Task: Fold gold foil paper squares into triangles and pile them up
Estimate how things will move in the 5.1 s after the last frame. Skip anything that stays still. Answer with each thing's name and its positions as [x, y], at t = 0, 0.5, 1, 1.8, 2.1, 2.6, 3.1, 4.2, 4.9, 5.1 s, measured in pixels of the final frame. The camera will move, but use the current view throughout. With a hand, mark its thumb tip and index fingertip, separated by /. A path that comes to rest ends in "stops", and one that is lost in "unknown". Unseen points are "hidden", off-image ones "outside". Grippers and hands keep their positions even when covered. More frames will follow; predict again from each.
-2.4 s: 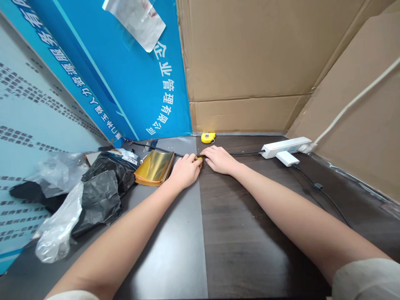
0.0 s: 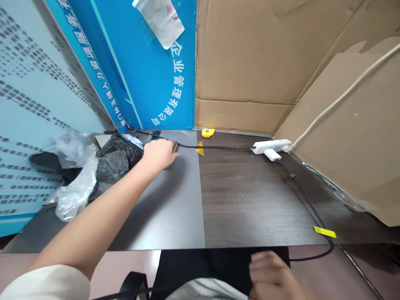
gold foil sheet with white back: hidden [162, 148] [173, 146] [202, 159] [201, 172] [203, 201] [186, 153] [202, 164] [199, 182] [199, 183]
left hand: [179, 155]/[171, 152] [171, 156]/[169, 159] [177, 152]/[175, 155] [193, 162]/[188, 165] [187, 159]/[192, 160] [202, 190]/[208, 172] [181, 155]/[181, 154] [196, 165]/[184, 152] [200, 169]/[194, 173] [200, 169]/[193, 174]
right hand: [242, 280]/[256, 297] [200, 163]/[204, 172] [203, 163]/[201, 158] [209, 158]/[207, 157] [204, 166]/[199, 164] [199, 190]/[200, 189] [212, 158]/[207, 145] [205, 162]/[212, 158] [199, 175]/[197, 166] [199, 177]/[195, 169]

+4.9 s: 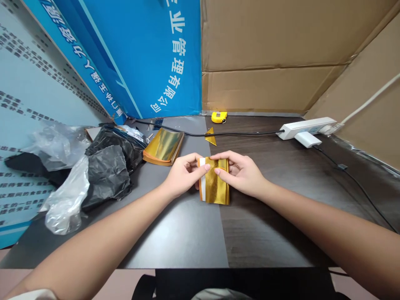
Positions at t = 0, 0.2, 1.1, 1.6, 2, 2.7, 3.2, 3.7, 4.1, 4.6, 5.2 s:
gold foil sheet with white back: [214, 181] [214, 183] [214, 184] [214, 183] [213, 183] [212, 180] [209, 171] [205, 167] [206, 174] [205, 180] [207, 180]
left hand: [217, 166]/[206, 169] [217, 165]/[206, 171] [216, 164]/[205, 172] [214, 165]/[205, 172] [213, 164]/[204, 171] [211, 161]/[202, 169] [205, 154]/[198, 161] [199, 151]/[194, 158] [197, 160]/[192, 168] [201, 167]/[200, 166] [202, 186]/[203, 176]
right hand: [214, 171]/[209, 159] [213, 174]/[208, 163] [213, 175]/[207, 166] [213, 175]/[208, 164] [214, 162]/[219, 167] [215, 162]/[220, 172] [208, 172]/[221, 180] [207, 178]/[223, 180] [213, 179]/[207, 166] [213, 185]/[205, 168] [215, 189]/[206, 168]

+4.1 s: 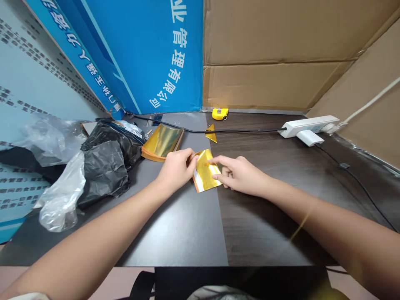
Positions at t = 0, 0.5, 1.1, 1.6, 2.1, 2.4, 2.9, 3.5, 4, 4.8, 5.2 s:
left hand: [197, 157]/[192, 165] [201, 165]/[199, 164] [201, 184]/[203, 174] [200, 184]/[203, 174] [200, 184]/[203, 175] [200, 183]/[201, 177] [201, 185]/[203, 174] [200, 184]/[203, 175] [199, 183]/[205, 177] [206, 181]/[197, 162] [199, 174]/[195, 168]
right hand: [214, 176]/[207, 163] [213, 183]/[205, 166] [215, 187]/[206, 165] [226, 189]/[210, 176] [220, 184]/[208, 174] [215, 182]/[206, 162] [220, 198]/[208, 156] [236, 207]/[215, 183] [219, 175]/[213, 169] [214, 172]/[221, 167] [219, 170]/[228, 170]

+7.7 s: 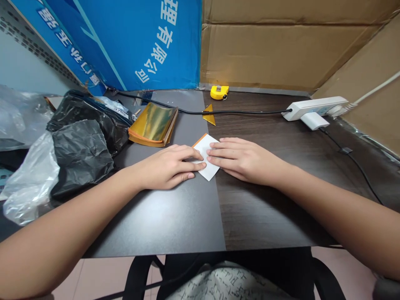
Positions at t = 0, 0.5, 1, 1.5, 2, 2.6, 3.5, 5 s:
left hand: [194, 175]/[208, 170] [193, 176]/[207, 172] [193, 176]/[206, 173] [193, 179]/[203, 172] [196, 177]/[199, 176] [197, 177]/[200, 176] [196, 175]/[197, 177] [195, 169]/[197, 167]
right hand: [220, 165]/[207, 163] [221, 167]/[204, 167] [220, 171]/[205, 166] [211, 176]/[199, 161] [212, 177]/[201, 156] [211, 167]/[203, 145] [213, 161]/[204, 142] [213, 163]/[208, 161]

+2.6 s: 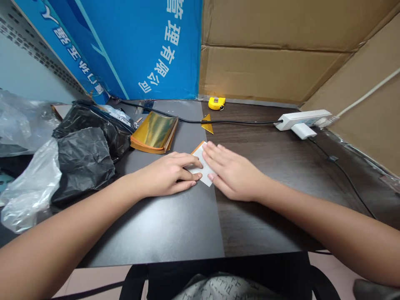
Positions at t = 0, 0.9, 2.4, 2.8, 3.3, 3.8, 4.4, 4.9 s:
left hand: [196, 183]/[199, 183] [196, 181]/[197, 183] [195, 175]/[197, 174] [199, 168]/[200, 170] [208, 177]/[211, 174] [206, 187]/[213, 176] stops
right hand: [210, 174]/[203, 152] [212, 168]/[203, 150] [212, 170]/[207, 168] [214, 172]/[210, 174] [219, 173]/[217, 177] stops

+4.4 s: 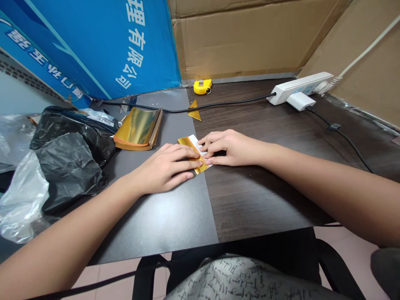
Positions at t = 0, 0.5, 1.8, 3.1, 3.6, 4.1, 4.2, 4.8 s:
gold foil sheet with white back: [196, 155] [195, 154] [192, 155] [192, 156] [194, 157] [191, 161] [191, 161] [192, 170]
left hand: [193, 176]/[202, 165] [193, 175]/[202, 166] [192, 177]/[203, 168] [173, 146]/[176, 140] [182, 160]/[187, 148] [183, 156]/[184, 153] [183, 159]/[179, 155] [182, 162]/[176, 163]
right hand: [206, 161]/[207, 163] [206, 162]/[206, 163] [202, 165]/[203, 166] [202, 165]/[198, 166] [205, 167]/[201, 166] [197, 173]/[188, 172] [196, 173]/[189, 171] [194, 164]/[194, 168]

